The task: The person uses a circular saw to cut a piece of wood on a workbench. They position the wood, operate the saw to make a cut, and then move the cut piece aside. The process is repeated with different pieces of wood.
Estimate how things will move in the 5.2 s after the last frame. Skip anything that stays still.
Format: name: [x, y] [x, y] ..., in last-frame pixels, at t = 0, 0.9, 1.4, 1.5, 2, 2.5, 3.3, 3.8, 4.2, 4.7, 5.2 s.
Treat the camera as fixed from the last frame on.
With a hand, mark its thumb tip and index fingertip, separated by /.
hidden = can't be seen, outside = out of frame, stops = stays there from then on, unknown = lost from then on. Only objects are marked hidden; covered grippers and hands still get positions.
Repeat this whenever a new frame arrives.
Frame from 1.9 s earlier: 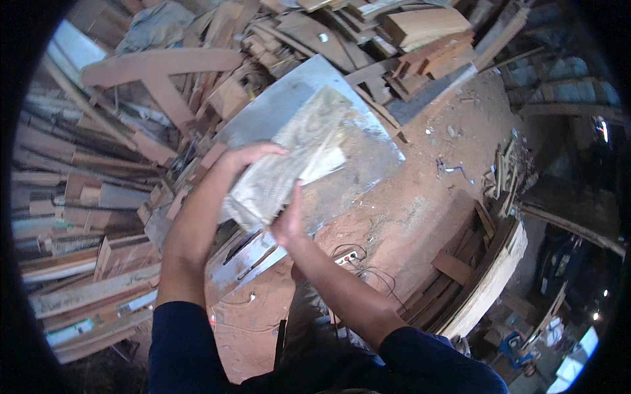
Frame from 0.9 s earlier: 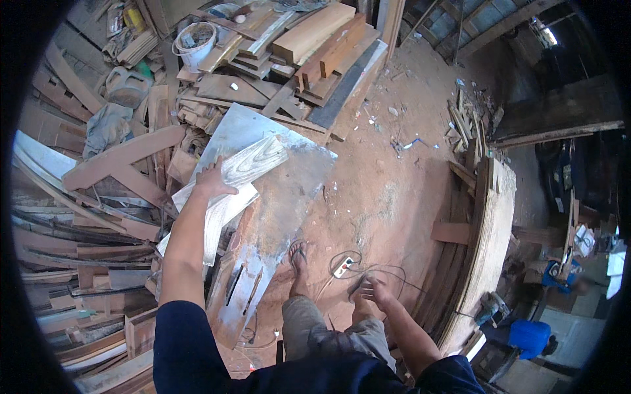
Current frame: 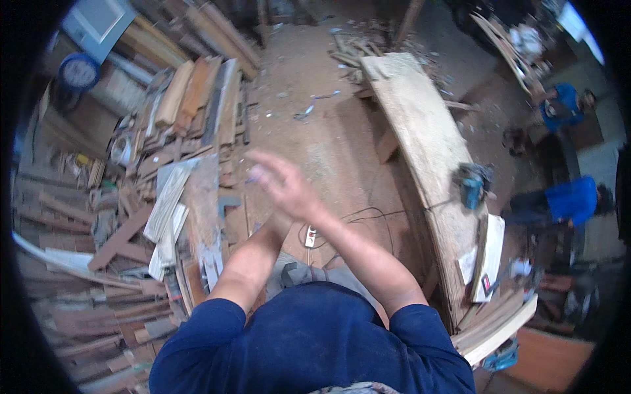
pale board with a rough edge: hidden [494, 254] [494, 254] [494, 255] [514, 237] [501, 151] [410, 115] [401, 108] stops
teal circular saw: [473, 184] [473, 184] [473, 184] [473, 184] [473, 184] [473, 184] [473, 184] [473, 184] [473, 184] [482, 184] [499, 152]
left hand: [324, 179]/[325, 170] [316, 189]/[314, 200] [329, 161]/[326, 168] [340, 170]/[335, 177] [456, 192]/[456, 179] [493, 148]/[495, 137] [388, 104]/[383, 109] [379, 101]/[376, 108] [359, 126]/[358, 133] [334, 162]/[333, 165] [392, 150]/[391, 155]
right hand: [264, 172]/[267, 151] [482, 277]/[493, 277] [480, 281]/[494, 286] [474, 272]/[496, 270] [513, 244]/[501, 240] [503, 167]/[489, 161] [424, 158]/[437, 165] [411, 147]/[419, 159] [430, 165]/[436, 168] [457, 199]/[458, 201] [498, 170]/[497, 172]

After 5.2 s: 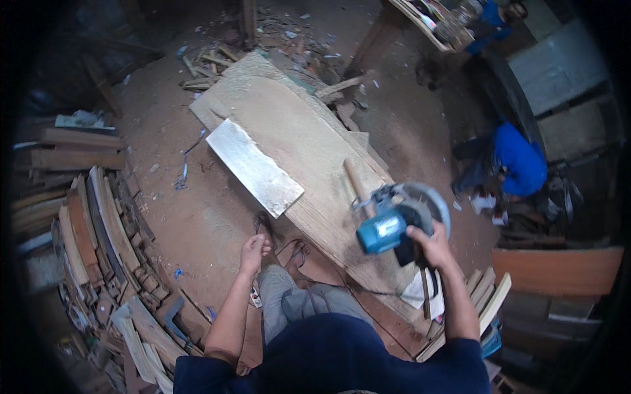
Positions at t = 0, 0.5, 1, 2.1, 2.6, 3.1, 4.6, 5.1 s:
pale board with a rough edge: [254, 167] [254, 167] [254, 167] [254, 167] [254, 167] [254, 167] [238, 158] [239, 157]
teal circular saw: [402, 223] [312, 251] [302, 230] [298, 225] [296, 223] [296, 213] [277, 194] [275, 191]
left hand: [261, 237]/[265, 237] [273, 245]/[275, 246] [273, 223]/[273, 223] [285, 215]/[266, 220] [276, 211]/[267, 214] [269, 201]/[247, 186] [249, 184]/[239, 165] [250, 180]/[238, 161]
right hand: [408, 232]/[409, 224] [319, 270]/[320, 257] [308, 252]/[311, 240] [304, 253]/[306, 241] [297, 249]/[302, 234] [284, 241]/[290, 226] [258, 222]/[263, 209] [257, 219]/[265, 207]

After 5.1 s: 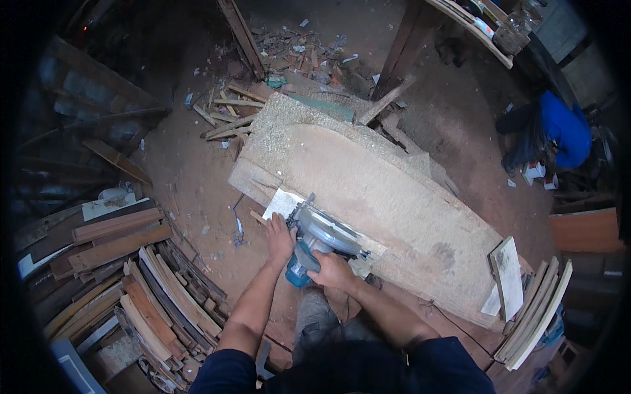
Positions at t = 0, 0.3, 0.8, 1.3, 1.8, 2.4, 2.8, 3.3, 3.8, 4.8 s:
pale board with a rough edge: [281, 207] [366, 258] [366, 258] [366, 258] [366, 258] [366, 258] [338, 233] [325, 254] [310, 244] [315, 249]
teal circular saw: [320, 241] [317, 233] [313, 233] [307, 227] [301, 223] [359, 263] [499, 269] [482, 250] [480, 245] [482, 244]
thin pale wood strip: hidden hidden hidden hidden hidden hidden [373, 249] [373, 249] [373, 249] [350, 232]
left hand: [295, 231]/[279, 216] [290, 227]/[275, 212] [284, 222]/[273, 209] [277, 217]/[267, 206] [271, 212]/[261, 202] [288, 233]/[273, 219] [351, 250]/[349, 252] [325, 269]/[334, 262] [303, 251]/[314, 245] [305, 257]/[317, 254]
right hand: [310, 273]/[316, 258] [305, 271]/[310, 255] [300, 266]/[303, 249] [292, 261]/[296, 245] [283, 255]/[289, 238] [337, 286]/[338, 263] [506, 268]/[508, 243] [455, 262]/[456, 258] [457, 261]/[456, 253] [381, 254]/[383, 238]

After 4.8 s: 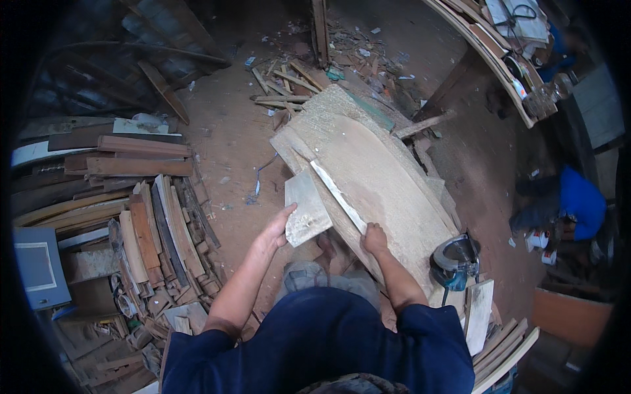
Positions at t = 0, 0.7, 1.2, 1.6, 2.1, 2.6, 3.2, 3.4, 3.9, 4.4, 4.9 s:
pale board with a rough edge: [307, 207] [311, 203] [349, 196] [357, 231] [360, 263] [353, 261] [258, 359] [246, 381] [217, 393] [241, 370] [267, 365]
thin pale wood strip: [339, 197] [289, 76] [289, 76] hidden hidden hidden hidden hidden hidden hidden hidden
left hand: [295, 204]/[307, 208] [302, 210]/[301, 200] [301, 219]/[309, 218] outside outside [319, 332]/[321, 322] [266, 366]/[273, 359] [247, 385]/[248, 376] [241, 381]/[245, 374] [260, 379]/[253, 383] [304, 364]/[296, 368]
right hand: [363, 236]/[369, 224] [318, 178]/[336, 172] [360, 214]/[344, 220] [372, 246]/[356, 250] [379, 279]/[377, 276] [365, 272]/[368, 267] [342, 330]/[347, 326] [354, 332]/[359, 328] [360, 342]/[366, 336] [385, 341]/[389, 339] [372, 347]/[379, 342]

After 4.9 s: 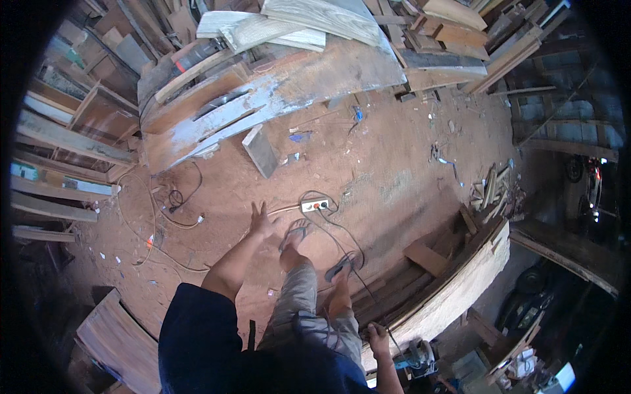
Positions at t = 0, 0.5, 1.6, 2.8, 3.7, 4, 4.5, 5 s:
pale board with a rough edge: [260, 151] [256, 158] [172, 82] [174, 81] [174, 81] hidden hidden hidden
pale board with a dark stain: [358, 381] [358, 381] [358, 381] [358, 381] [358, 381] [346, 384] [344, 380] outside
left hand: [282, 218]/[261, 199] [260, 133]/[225, 138] [129, 96]/[141, 97] [367, 208]/[357, 192] [392, 270]/[394, 248] [340, 213]/[330, 198] [421, 321]/[422, 308] outside
right hand: [371, 327]/[369, 327] [365, 325]/[363, 327] [383, 319]/[381, 319] outside [388, 328]/[394, 322] [353, 374]/[360, 385] [352, 390]/[351, 391] outside

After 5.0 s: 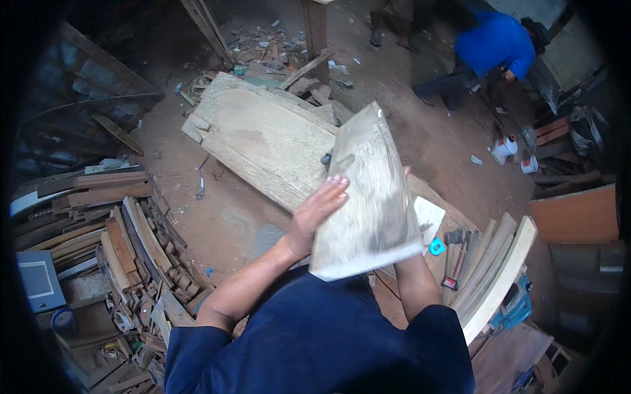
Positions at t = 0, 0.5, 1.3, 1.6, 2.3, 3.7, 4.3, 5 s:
pale board with a dark stain: [367, 197] [235, 158] [237, 166] [240, 166] [241, 160] stops
teal circular saw: [326, 160] [326, 160] [326, 160] [326, 160] [367, 147] [277, 221] [287, 221] [277, 222]
left hand: [344, 224]/[345, 193] [199, 146]/[214, 144] [212, 160]/[219, 165] [225, 165]/[232, 171] [174, 148]/[184, 148] [217, 214]/[203, 178] [199, 273]/[218, 248] [118, 273]/[124, 271]
right hand: [401, 168]/[362, 164] [306, 196]/[319, 193] [272, 179]/[290, 179] [291, 182]/[305, 173] [357, 176]/[358, 165] [282, 246]/[292, 228] [296, 243]/[303, 226] [293, 244]/[296, 226]

